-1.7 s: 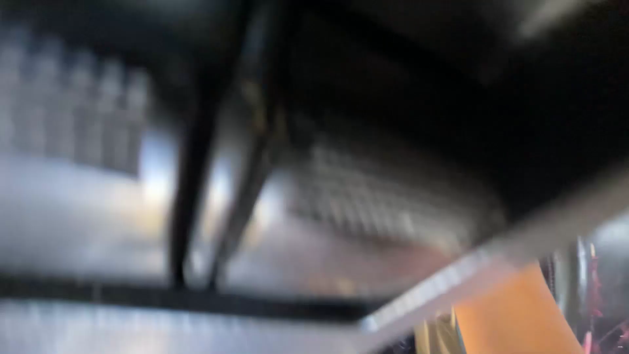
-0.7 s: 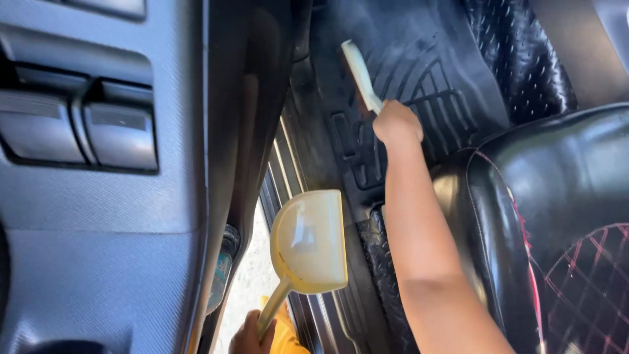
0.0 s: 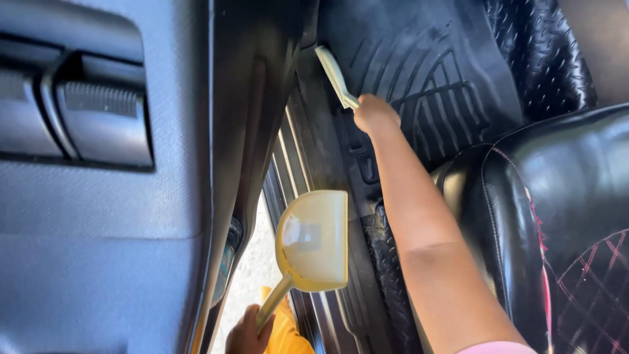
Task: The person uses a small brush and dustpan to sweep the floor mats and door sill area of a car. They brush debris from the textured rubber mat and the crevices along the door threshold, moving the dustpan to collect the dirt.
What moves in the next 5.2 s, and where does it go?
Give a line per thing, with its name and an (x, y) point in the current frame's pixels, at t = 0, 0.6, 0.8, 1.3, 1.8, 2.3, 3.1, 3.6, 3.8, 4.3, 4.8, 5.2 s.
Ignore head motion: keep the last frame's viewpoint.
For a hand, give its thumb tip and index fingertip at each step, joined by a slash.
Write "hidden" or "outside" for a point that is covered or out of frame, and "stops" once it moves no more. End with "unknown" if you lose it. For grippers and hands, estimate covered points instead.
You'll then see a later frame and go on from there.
pale green hand brush: (337, 82) (334, 88) (373, 62) (372, 108) (336, 128) (357, 105) (346, 138) (359, 127) (408, 83) (344, 96) (336, 124) (307, 159)
yellow translucent dustpan: (311, 246) (308, 241) (305, 243) (298, 245) (297, 244) (293, 240) (296, 236) (295, 237) (292, 235) (293, 236) (309, 252) (344, 295)
left hand: (274, 318)/(261, 315) (273, 314)/(260, 309) (271, 316)/(259, 316) (264, 317)/(252, 316) (262, 317)/(250, 315) (262, 316)/(249, 313) (266, 311)/(254, 311) (265, 314)/(253, 313) (263, 312)/(252, 311) (265, 313)/(253, 319) (276, 321)/(258, 324) (283, 342)/(273, 335)
right hand: (362, 107)/(362, 111) (357, 114)/(356, 112) (384, 103)/(387, 102) (379, 161)/(385, 144) (355, 170)/(353, 163) (368, 157)/(369, 143) (350, 171)/(350, 174) (360, 160)/(363, 160) (394, 115)/(412, 102) (364, 131)/(359, 117) (357, 154)/(344, 142) (335, 205)/(327, 184)

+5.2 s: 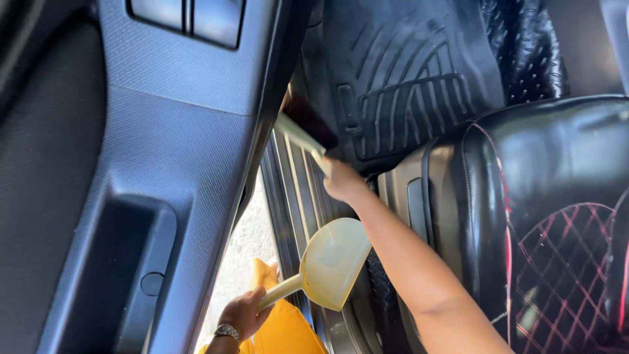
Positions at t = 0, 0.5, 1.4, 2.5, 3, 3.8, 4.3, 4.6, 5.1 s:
pale green hand brush: (306, 134) (323, 157) (316, 189) (326, 222) (350, 146) (305, 107) (293, 144) (297, 191) (291, 139)
yellow translucent dustpan: (331, 265) (327, 261) (298, 260) (269, 255) (273, 250) (278, 257) (276, 255) (272, 265) (270, 274)
left hand: (272, 304)/(263, 298) (272, 301)/(267, 283) (251, 327)/(240, 324) (236, 332)/(221, 328) (239, 328)/(224, 328) (244, 332)/(232, 330) (245, 331)/(231, 329) (240, 341)/(226, 337) (237, 352)/(226, 352)
right hand: (329, 178)/(322, 159) (336, 205)/(336, 181) (340, 245)/(331, 219) (346, 290)/(347, 264) (354, 200)/(354, 170) (336, 142)/(327, 123) (316, 189)/(309, 166) (314, 228)/(307, 210) (287, 186)/(287, 164)

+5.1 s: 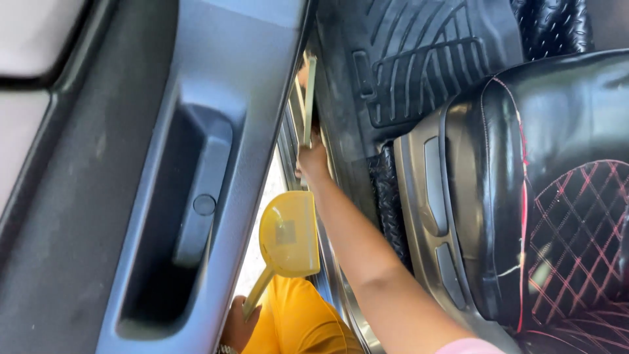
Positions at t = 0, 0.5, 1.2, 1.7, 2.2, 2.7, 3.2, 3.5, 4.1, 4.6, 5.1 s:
pale green hand brush: (309, 102) (309, 125) (324, 114) (308, 151) (309, 199) (303, 162) (302, 187) (313, 152) (380, 201) (170, 305) (234, 310)
yellow translucent dustpan: (288, 237) (287, 230) (287, 222) (298, 221) (289, 246) (274, 253) (279, 257) (283, 248) (282, 267) (274, 282) (288, 299)
left hand: (260, 305)/(249, 305) (262, 297)/(251, 298) (261, 290)/(247, 289) (267, 286)/(257, 286) (256, 312)/(246, 308) (247, 324)/(235, 326) (251, 328)/(237, 318) (255, 320)/(243, 320) (248, 338)/(235, 330) outside outside
right hand: (305, 149)/(305, 129) (322, 151)/(322, 153) (359, 152)/(346, 135) (339, 185)/(324, 164) (327, 227)/(321, 221) (303, 203)/(311, 188) (320, 215)/(316, 199) (316, 194)/(315, 178) (288, 281)/(303, 276) (173, 348)/(189, 324) (218, 331)/(232, 328)

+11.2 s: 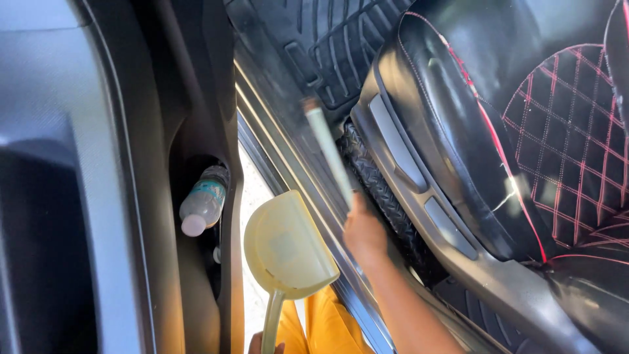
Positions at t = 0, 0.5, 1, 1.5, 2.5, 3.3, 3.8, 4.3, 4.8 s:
pale green hand brush: (327, 149) (346, 193) (347, 193) (345, 181) (383, 258) (432, 259) (416, 261) (421, 259) (391, 211)
right hand: (352, 217)/(355, 197) (373, 246)/(373, 222) (371, 246)/(376, 241) (367, 244)/(375, 242) (359, 312)/(362, 308) (465, 250)/(467, 219) (415, 270)/(418, 268) (389, 224)/(394, 223) (383, 205)/(387, 202)

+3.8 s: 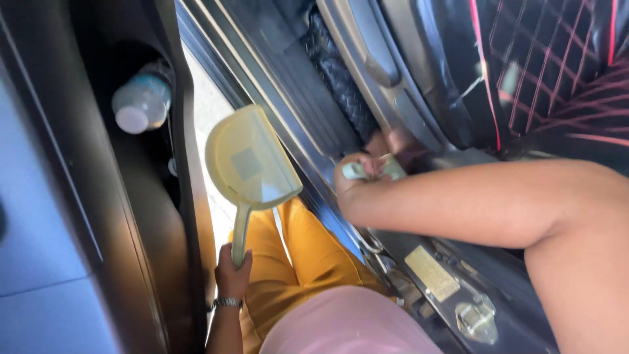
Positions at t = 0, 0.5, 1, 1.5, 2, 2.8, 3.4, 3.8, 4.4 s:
pale green hand brush: (385, 163) (390, 164) (364, 112) (389, 151) (391, 149) (377, 121) (386, 164) (388, 143) outside
right hand: (384, 171)/(387, 170) (360, 132)/(366, 131) (356, 105)/(360, 103) (375, 122)/(375, 126) (384, 125)/(391, 121) (376, 114)/(377, 117) (379, 107)/(378, 113) (375, 119)/(343, 93) (323, 36)/(337, 36)

